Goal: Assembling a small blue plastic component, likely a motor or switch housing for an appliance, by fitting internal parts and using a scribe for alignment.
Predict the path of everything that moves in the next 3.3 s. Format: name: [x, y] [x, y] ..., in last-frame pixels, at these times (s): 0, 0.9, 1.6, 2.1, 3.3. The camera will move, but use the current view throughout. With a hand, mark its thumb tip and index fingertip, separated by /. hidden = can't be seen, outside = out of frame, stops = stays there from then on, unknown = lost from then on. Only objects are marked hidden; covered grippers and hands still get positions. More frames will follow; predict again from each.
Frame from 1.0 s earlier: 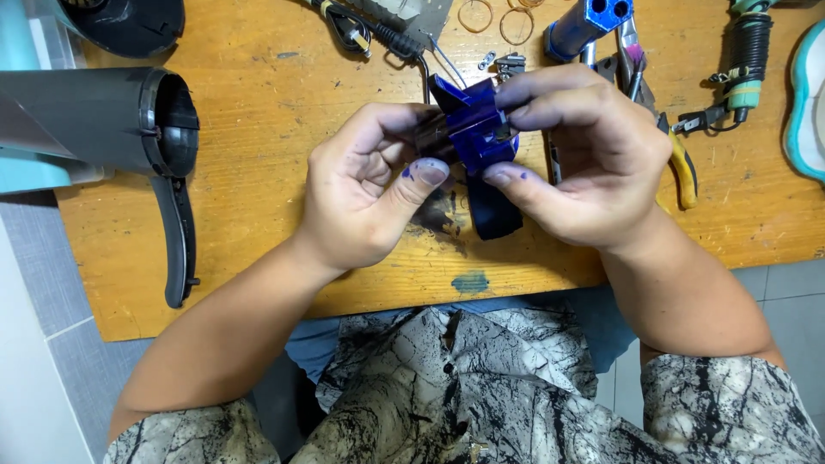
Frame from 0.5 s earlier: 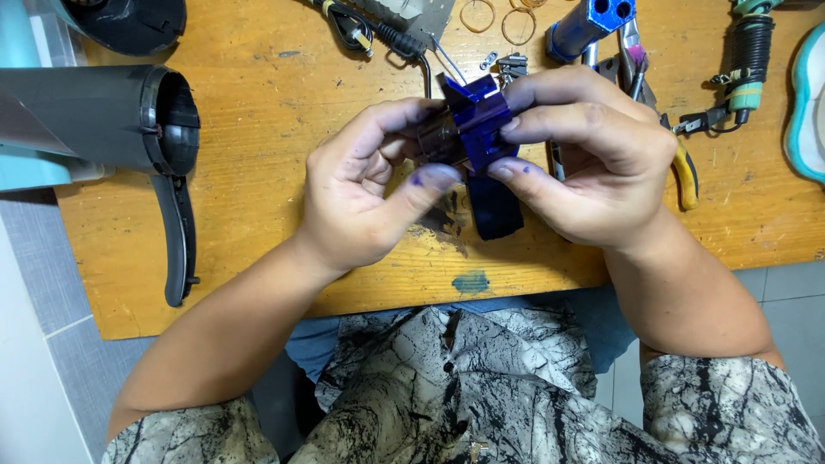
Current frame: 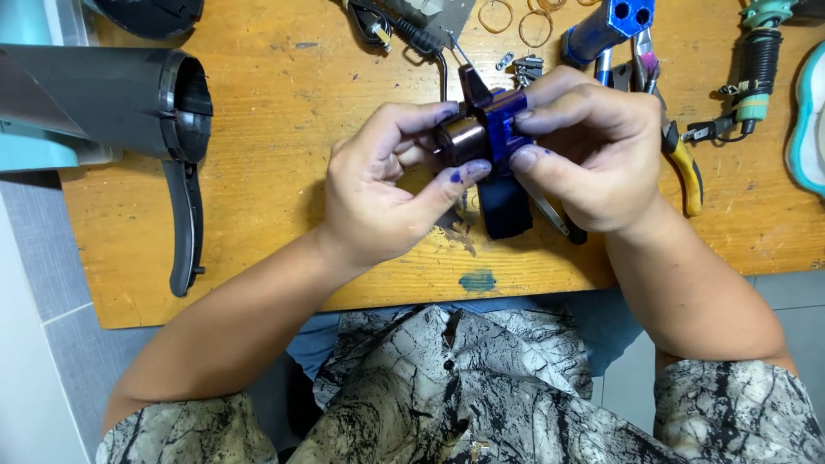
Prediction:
small motor in blue-purple housing: [483, 131] [482, 161] [481, 161] [482, 163] [421, 77]
left hand: [481, 176]/[450, 118] [496, 200]/[459, 138] [491, 202]/[458, 139] [491, 200]/[459, 141] [421, 106]/[407, 50]
right hand: [521, 153]/[526, 128] [525, 156]/[501, 128] [522, 162]/[494, 137] [521, 163]/[497, 136] [641, 167]/[612, 175]

